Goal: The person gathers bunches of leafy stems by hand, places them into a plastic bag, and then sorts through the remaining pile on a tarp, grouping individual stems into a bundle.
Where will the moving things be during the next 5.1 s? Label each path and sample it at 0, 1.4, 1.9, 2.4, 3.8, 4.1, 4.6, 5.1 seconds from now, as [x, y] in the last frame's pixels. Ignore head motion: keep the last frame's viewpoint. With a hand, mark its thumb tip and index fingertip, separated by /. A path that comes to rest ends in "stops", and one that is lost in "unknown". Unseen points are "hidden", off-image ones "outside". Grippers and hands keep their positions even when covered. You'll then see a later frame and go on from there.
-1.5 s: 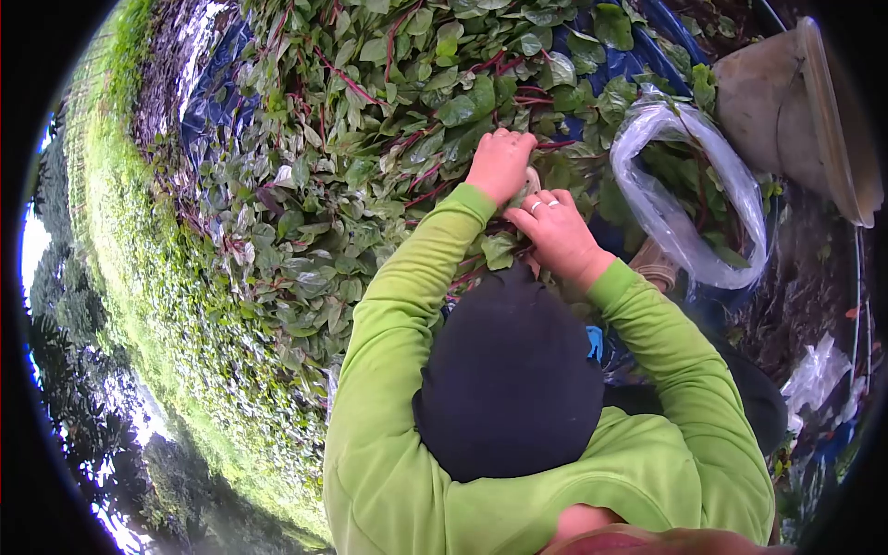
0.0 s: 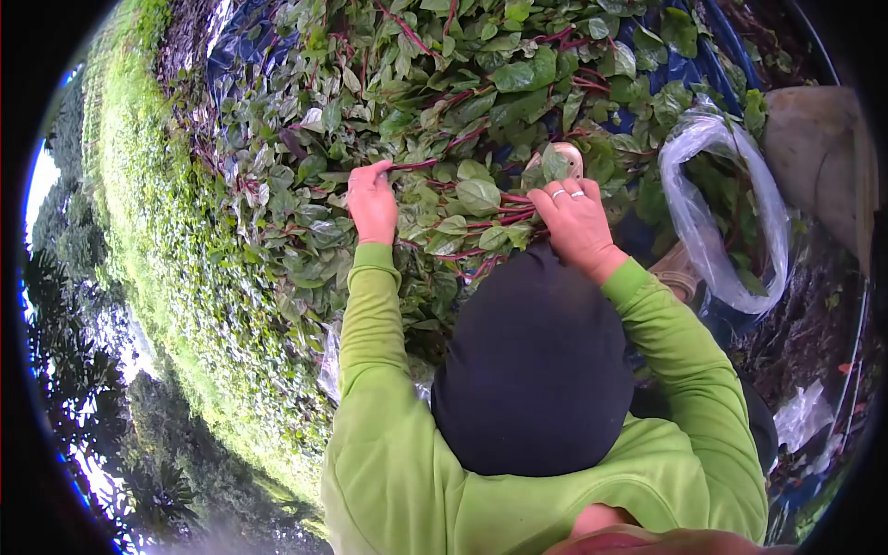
bundle of red-stemmed greens: [493, 219] [499, 210] [511, 205] [510, 206] [509, 207] [514, 211] [519, 218] [505, 220]
thin red leafy stem: [427, 161] [463, 139] hidden hidden hidden hidden hidden hidden
long red leafy stem: hidden hidden [528, 57] [522, 89] [522, 98] [525, 132] [525, 196] hidden
broad green leaf: hidden hidden hidden hidden hidden hidden [523, 177] [546, 173]
left hand: [381, 176]/[386, 165] [392, 171]/[393, 163] [477, 82]/[492, 59] [487, 60]/[490, 54] [493, 99]/[492, 85] [494, 148]/[488, 141] [509, 204]/[508, 192] [370, 165]/[331, 165]

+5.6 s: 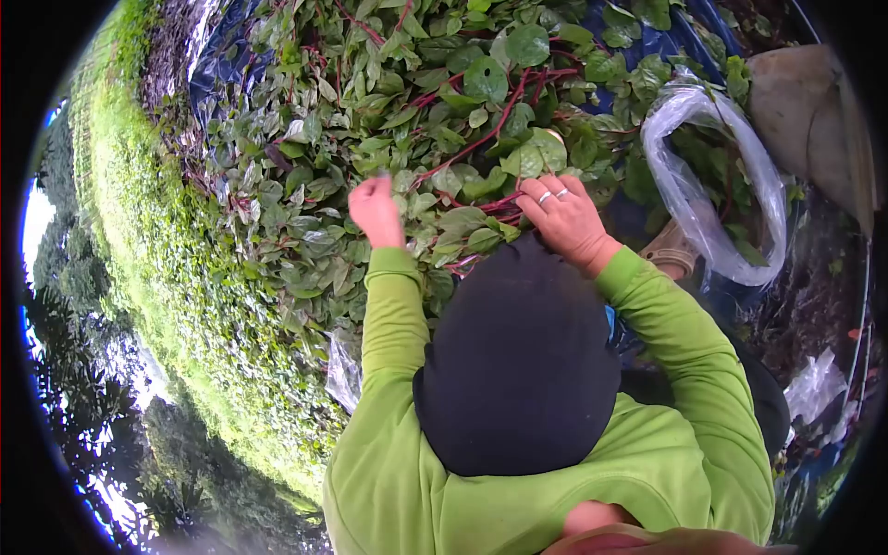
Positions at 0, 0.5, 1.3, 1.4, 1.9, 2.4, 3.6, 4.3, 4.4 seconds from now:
bundle of red-stemmed greens: [483, 215] [513, 208] [512, 208] [499, 209] [515, 201] [510, 204] [489, 212] [485, 210] [501, 210]
broad green leaf: [522, 161] [527, 151] [489, 86] [331, 128] hidden hidden hidden hidden hidden
round green leaf with hole: [486, 79] [486, 79] [486, 79] [486, 79] [499, 67] [564, 145] hidden hidden hidden
red leafy stem: hidden hidden hidden hidden hidden hidden [497, 87] [518, 106] [540, 157]
left hand: [382, 173]/[387, 182] [506, 167]/[506, 175] [509, 121]/[509, 121] [374, 117]/[377, 109] [506, 109]/[509, 85] [481, 183]/[492, 181] [490, 98]/[491, 83] [488, 134]/[485, 133] [510, 171]/[506, 168]

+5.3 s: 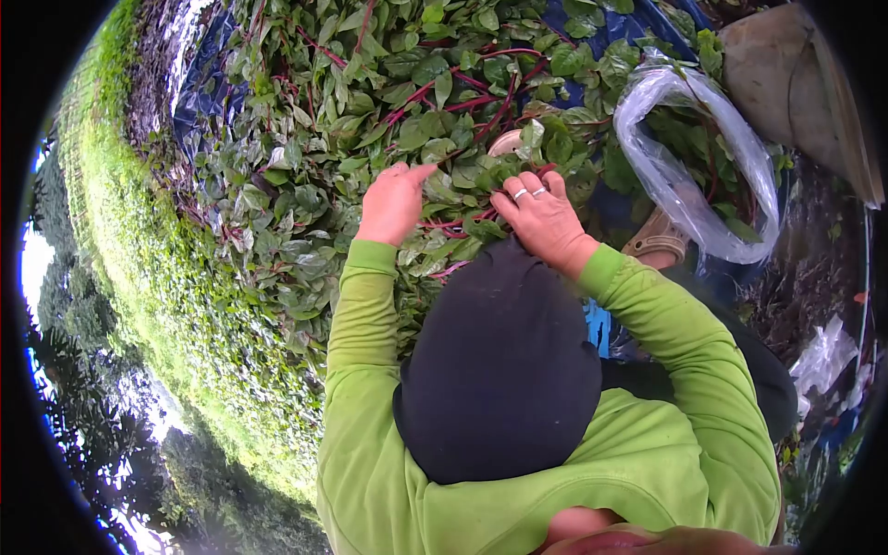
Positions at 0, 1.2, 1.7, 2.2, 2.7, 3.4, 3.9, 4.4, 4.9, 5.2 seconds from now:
bundle of red-stemmed greens: [465, 222] [488, 222] [475, 213] [489, 214] [484, 212] [474, 211] [491, 213] [479, 210] [486, 213] [501, 213]
small green leaf: [531, 139] [527, 136] [360, 114] hidden hidden hidden hidden hidden hidden hidden
curved red leafy stem: [502, 53] [502, 53] [502, 53] [502, 53] [502, 53] [492, 54] [491, 168] hidden hidden hidden
red leafy stem: [469, 104] [469, 104] [469, 104] [469, 104] [469, 104] [469, 104] [469, 104] [469, 103] [473, 162] [450, 176]
left hand: [430, 186]/[436, 169] [529, 155]/[517, 173] [383, 126]/[396, 134] [493, 141]/[489, 125] [488, 201]/[500, 192] [476, 77]/[477, 60] [498, 175]/[500, 164] [477, 125]/[475, 107] [493, 175]/[500, 161] [495, 189]/[503, 166]
right hand: [514, 212]/[502, 199] [517, 214]/[502, 198] [517, 209]/[508, 198] [522, 205]/[507, 187] [517, 212]/[508, 185] [521, 217]/[508, 193] [519, 220]/[509, 186] [529, 223]/[508, 181] [517, 227]/[504, 178] [518, 222]/[510, 174]

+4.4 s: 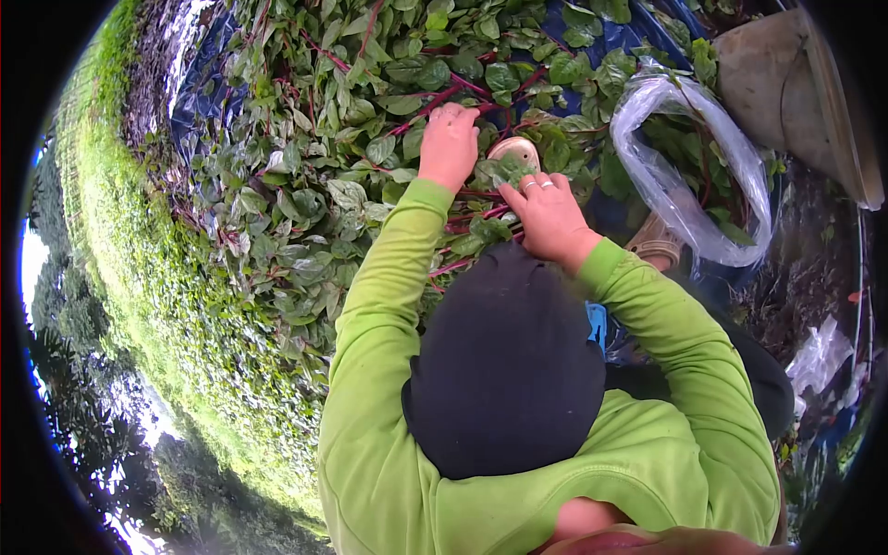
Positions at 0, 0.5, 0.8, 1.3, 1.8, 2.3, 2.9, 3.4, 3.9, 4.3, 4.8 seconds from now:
bundle of red-stemmed greens: [479, 215] [486, 218] [501, 219] [476, 216] [489, 218] [492, 228] [484, 214] [464, 221] [482, 221] [477, 221] [473, 222]
red leafy stem: [475, 110] [476, 167] [454, 180] hidden hidden hidden hidden hidden hidden hidden hidden
red leafy stem: hidden hidden [462, 160] [471, 166] [507, 153] [487, 200] hidden hidden hidden hidden hidden
dark red leafy stem: [470, 86] [470, 86] [470, 86] [470, 86] [470, 86] [470, 86] [468, 85] [222, 117] [475, 180] hidden hidden
red leafy stem: hidden hidden hidden hidden hidden hidden hidden [480, 134] [480, 134] [488, 126] [505, 163]
left hand: [477, 131]/[475, 114] [492, 181]/[499, 168] [494, 195]/[502, 172] [446, 173]/[452, 159] [493, 166]/[497, 157] [503, 184]/[497, 219] [492, 87]/[481, 105] [237, 151]/[239, 143] [490, 191]/[494, 179] [485, 140]/[488, 131] [462, 179]/[473, 169]
right hand: [528, 228]/[507, 187] [516, 233]/[504, 184] [517, 227]/[510, 180] [529, 224]/[513, 175] [526, 224]/[513, 182] [513, 210]/[497, 177] [516, 213]/[511, 204] [518, 215]/[512, 206] [513, 213]/[505, 198] [516, 212]/[493, 189] [518, 213]/[491, 185]

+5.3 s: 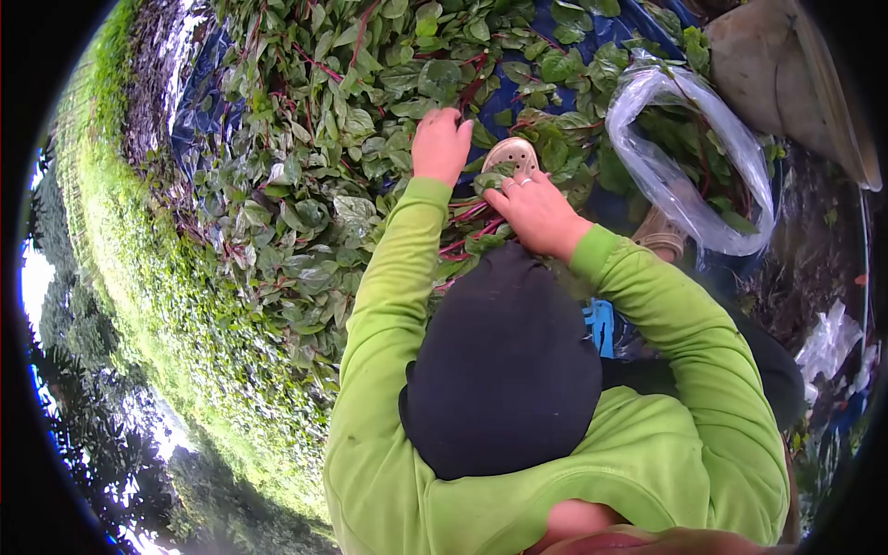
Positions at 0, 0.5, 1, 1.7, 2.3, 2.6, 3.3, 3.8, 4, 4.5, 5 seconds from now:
bundle of red-stemmed greens: [469, 222] [476, 226] [470, 224] [485, 227] [452, 231] [462, 225] [472, 228] [458, 223] [454, 221] [464, 221] [480, 231]
red leafy stem: [463, 105] [501, 172] [488, 183] hidden hidden hidden hidden hidden hidden hidden hidden
short red leafy stem: hidden hidden [453, 146] [453, 146] [453, 146] [451, 149] [480, 181] hidden hidden hidden hidden
bright red leafy stem: hidden hidden hidden hidden [467, 89] [467, 89] [467, 89] [465, 87] [444, 84] [456, 85] [485, 180]
left hand: [467, 123]/[456, 116] [486, 172]/[492, 168] [487, 180]/[496, 178] [522, 149]/[519, 160] [316, 208]/[310, 202] [454, 160]/[441, 156] [497, 162]/[493, 148] [421, 125]/[432, 101] [399, 140]/[411, 127] [452, 95]/[446, 84] [500, 165]/[504, 169]

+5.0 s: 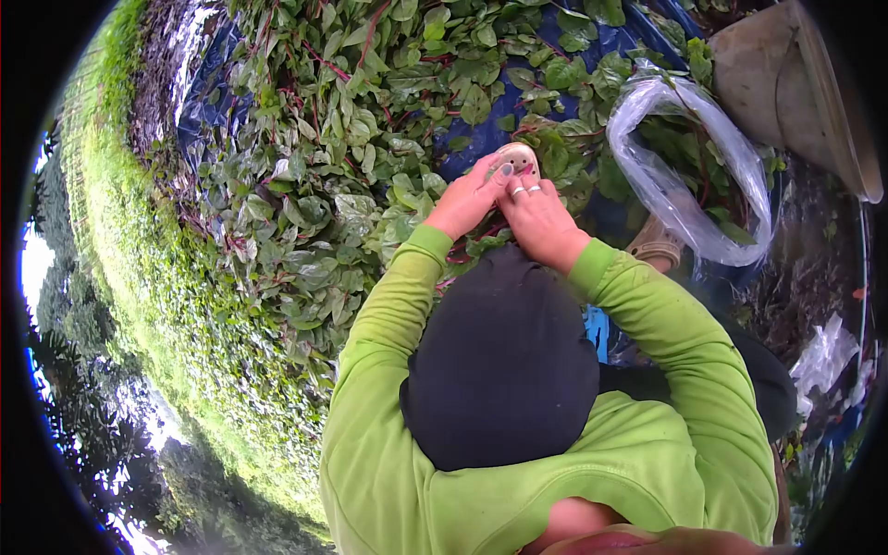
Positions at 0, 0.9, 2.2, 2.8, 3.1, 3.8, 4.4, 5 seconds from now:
bundle of red-stemmed greens: [479, 233] [457, 222] [463, 223] [469, 221] [462, 219] [467, 216] [472, 214] [477, 214]
straight red leafy stem: hidden [422, 111] [446, 114] [473, 187] hidden hidden hidden hidden
short red leafy stem: hidden hidden hidden hidden hidden [413, 125] [471, 98] hidden
left hand: [502, 169]/[505, 173] [425, 136]/[428, 126] [455, 144]/[453, 132] [468, 190]/[484, 186] [480, 163]/[478, 164] [414, 139]/[398, 133] [462, 109]/[465, 95] [552, 107]/[553, 77]

